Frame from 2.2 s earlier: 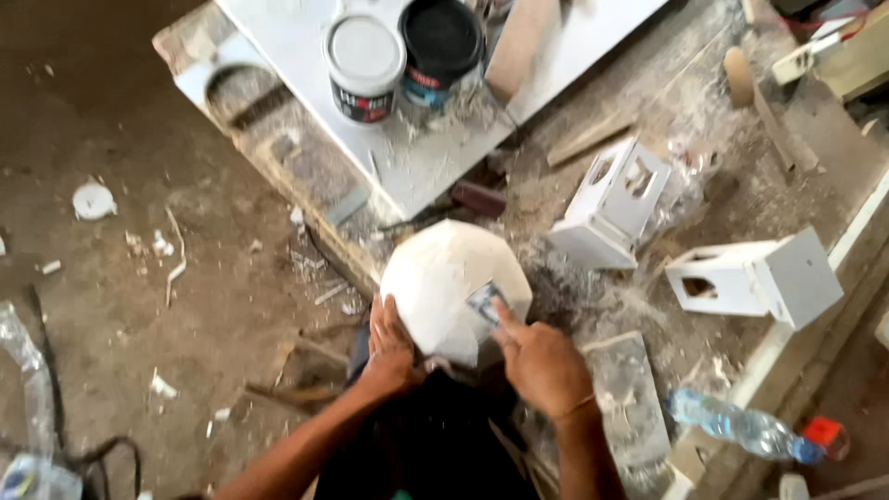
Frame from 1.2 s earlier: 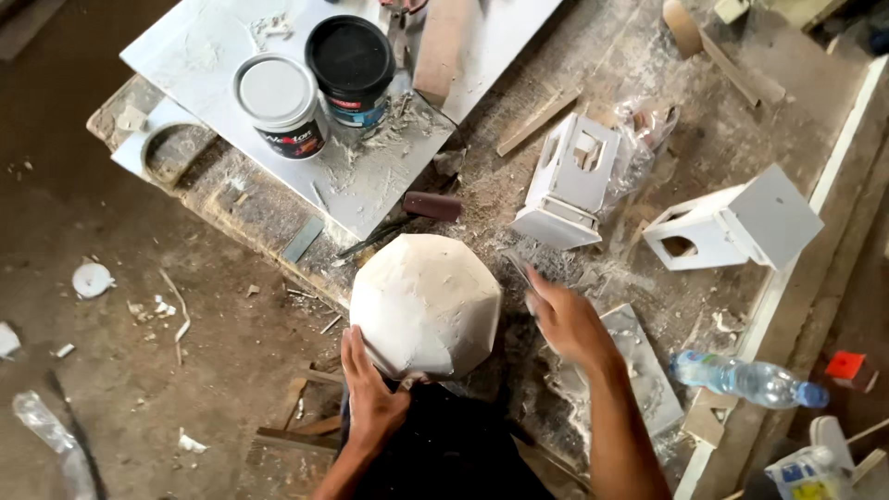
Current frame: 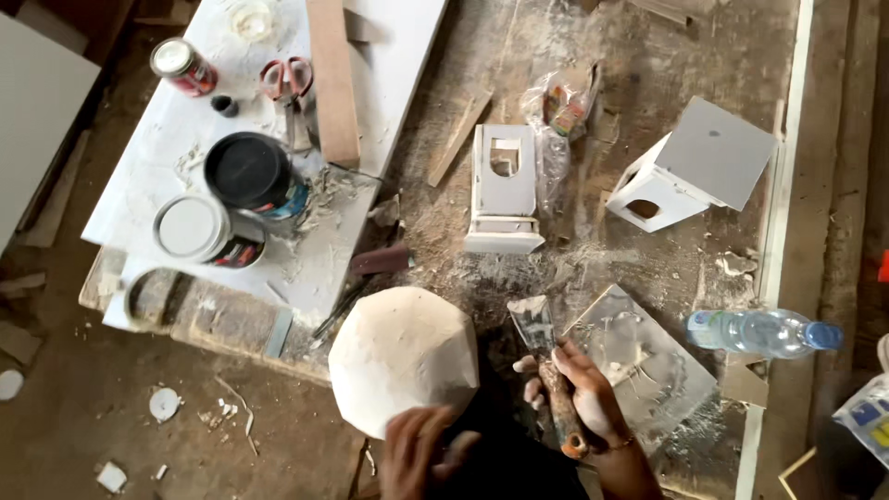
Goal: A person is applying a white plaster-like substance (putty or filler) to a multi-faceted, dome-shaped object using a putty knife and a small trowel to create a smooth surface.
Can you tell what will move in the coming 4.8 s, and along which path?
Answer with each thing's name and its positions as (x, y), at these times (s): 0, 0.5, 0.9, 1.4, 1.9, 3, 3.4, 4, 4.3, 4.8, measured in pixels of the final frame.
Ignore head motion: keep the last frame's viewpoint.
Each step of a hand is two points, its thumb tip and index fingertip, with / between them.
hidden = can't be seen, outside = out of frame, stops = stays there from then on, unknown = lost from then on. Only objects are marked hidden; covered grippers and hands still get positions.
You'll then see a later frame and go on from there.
putty knife with wooden handle: (550, 372) (531, 381) (527, 302) (431, 336) (466, 253) (446, 248) (419, 366) (418, 296) (434, 348) (383, 277)
left hand: (472, 433)/(440, 406) (548, 435)/(545, 417) (479, 425)/(435, 393) (428, 425)/(339, 397) (432, 426)/(336, 398) (433, 421)/(330, 397) (434, 416)/(335, 397) (441, 426)/(339, 398) stops
right hand: (556, 352)/(539, 341) (542, 394)/(538, 370) (505, 322)/(505, 311) (433, 347)/(425, 334) (453, 270)/(468, 278) (436, 267)/(452, 273) (412, 368)/(398, 354) (420, 316)/(417, 307) (427, 359)/(418, 340) (387, 296)/(387, 293)

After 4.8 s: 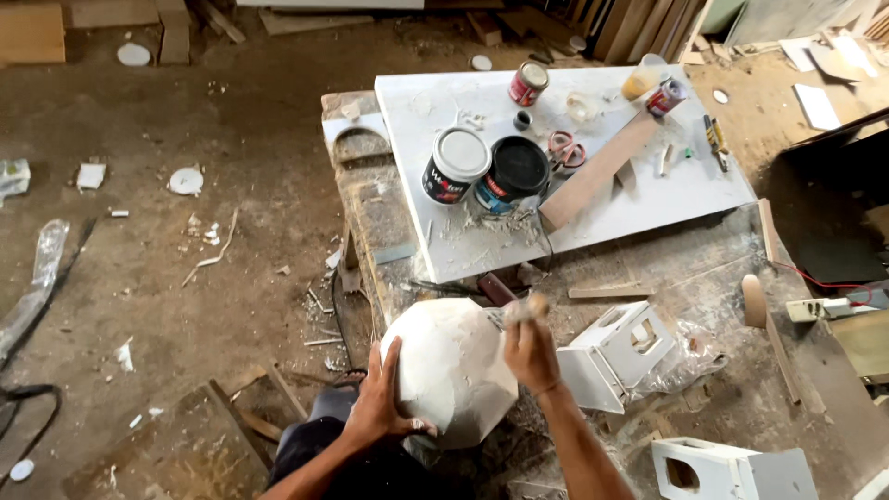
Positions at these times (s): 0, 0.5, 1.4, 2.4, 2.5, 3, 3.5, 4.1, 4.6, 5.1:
putty knife with wooden handle: (517, 311) (528, 291) (513, 287) (505, 460) (543, 387) (556, 485) (487, 443) (504, 378) (494, 380) (452, 418)
white faceted dome: (449, 371) (449, 369) (450, 368) (451, 371) (451, 370) (445, 369) (445, 369) (448, 350) stops
left hand: (434, 436)/(394, 338) (434, 437)/(394, 337) (434, 435)/(394, 336) (437, 430)/(393, 333) (437, 434)/(397, 336) outside/(484, 471) outside/(476, 478) (421, 408)/(410, 383) (432, 402)/(406, 380) (398, 405)/(410, 382)
right hand: (506, 323)/(504, 321) (514, 306)/(513, 315) (502, 303)/(504, 309) (507, 421)/(502, 413) (521, 395)/(521, 381) (542, 466)/(542, 456) (503, 432)/(518, 395) (488, 364)/(505, 350) (489, 369)/(506, 359) (473, 381)/(480, 392)

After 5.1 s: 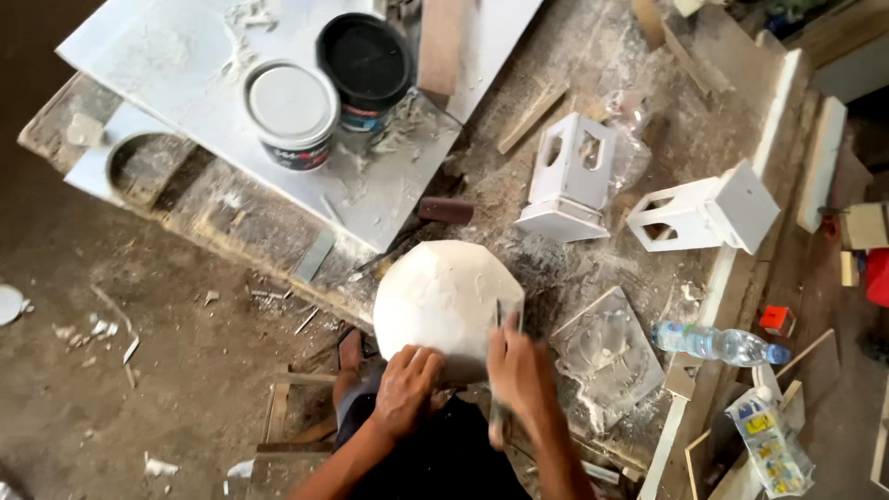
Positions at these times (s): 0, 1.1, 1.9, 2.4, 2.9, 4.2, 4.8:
putty knife with wooden handle: (499, 368) (458, 386) (574, 316) (521, 275) (554, 251) (518, 252) (505, 262)
left hand: (446, 390)/(440, 365) (441, 377)/(431, 370) (528, 413)/(509, 409) (424, 407)/(444, 357) stops
right hand: (494, 329)/(501, 323) (454, 354)/(465, 333) (548, 310)/(553, 294) (511, 280)/(517, 277) (535, 260)/(536, 256) (500, 268)/(496, 255) (490, 272)/(486, 262)

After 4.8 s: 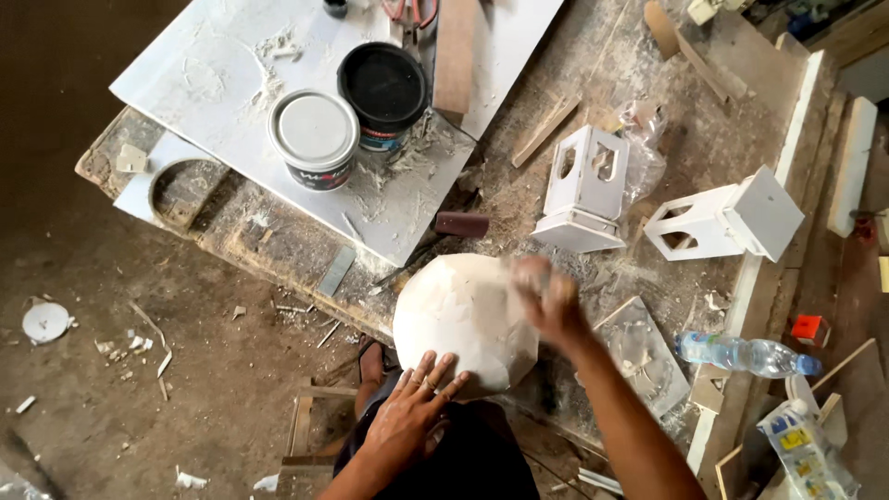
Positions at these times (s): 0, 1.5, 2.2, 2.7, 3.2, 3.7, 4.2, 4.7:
putty knife with wooden handle: (528, 278) (508, 214) (533, 282) (531, 373) (576, 380) (512, 396) (598, 340) (606, 324)
small metal scraper trowel: hidden hidden hidden hidden hidden (561, 386) (601, 366) (596, 342)
left hand: (444, 423)/(467, 374) (453, 420)/(468, 372) (449, 424)/(466, 372) (446, 427)/(466, 373) (567, 433)/(564, 416) (516, 411)/(511, 400) (609, 364)/(593, 329) (615, 347)/(607, 314)
right hand: (514, 288)/(509, 278) (499, 233)/(502, 240) (506, 296)/(502, 275) (519, 368)/(505, 355) (566, 384)/(544, 366) (540, 382)/(560, 361) (620, 400)/(616, 365) (618, 368)/(610, 341)

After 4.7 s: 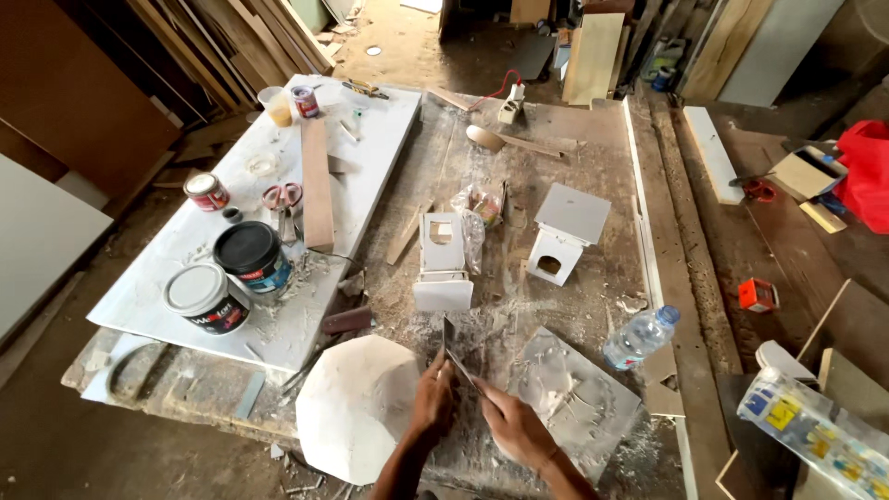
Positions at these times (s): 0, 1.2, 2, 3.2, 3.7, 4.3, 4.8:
putty knife with wooden handle: (444, 350) (445, 351) (479, 434) (533, 418) (491, 399) (463, 406) (480, 406)
small metal scraper trowel: (465, 375) (489, 352) hidden hidden hidden hidden hidden
left hand: (452, 365)/(451, 343) (450, 380)/(440, 353) (466, 485)/(467, 446) (336, 438)/(333, 444) (344, 434)/(320, 442) (463, 407)/(441, 380) (468, 396)/(468, 388)
right hand: (490, 392)/(484, 371) (491, 378)/(492, 352) (480, 436)/(470, 450) (535, 405)/(526, 406) (505, 400)/(483, 391) (462, 432)/(455, 423) (475, 443)/(467, 416)

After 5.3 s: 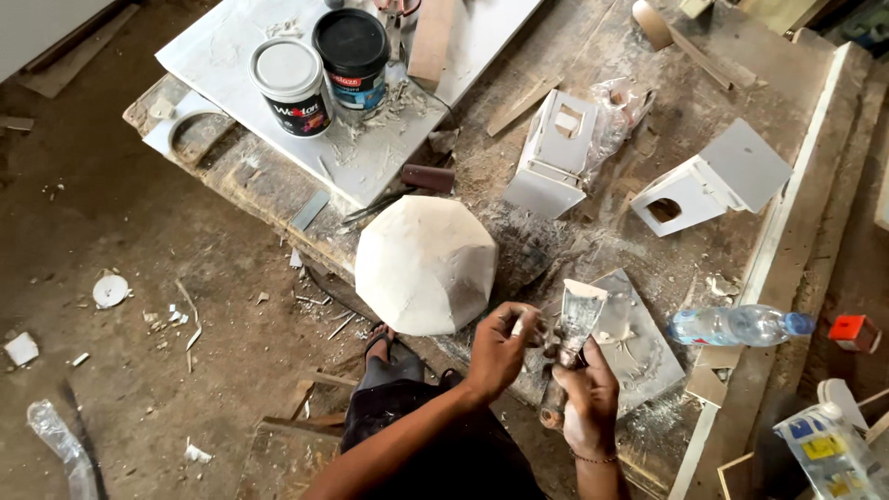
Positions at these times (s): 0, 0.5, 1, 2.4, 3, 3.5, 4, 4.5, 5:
putty knife with wooden handle: (569, 347) (540, 355) (470, 323) (473, 252) (474, 224) (492, 223) (520, 245) (527, 251) (539, 225)
left hand: (534, 312)/(539, 322) (415, 350)/(404, 351) (415, 280)/(347, 273) (415, 280)/(347, 273) (418, 290)/(349, 271) (419, 285)/(351, 273) (423, 288)/(355, 274) (425, 293)/(358, 279) (428, 295)/(359, 278)
right hand: (558, 370)/(580, 327) (543, 345)/(532, 318) (472, 326)/(469, 296) (469, 258)/(460, 249) (470, 253)/(472, 235) (485, 230)/(486, 228) (500, 232)/(487, 234) (506, 233)/(489, 234) (520, 226)/(500, 228)

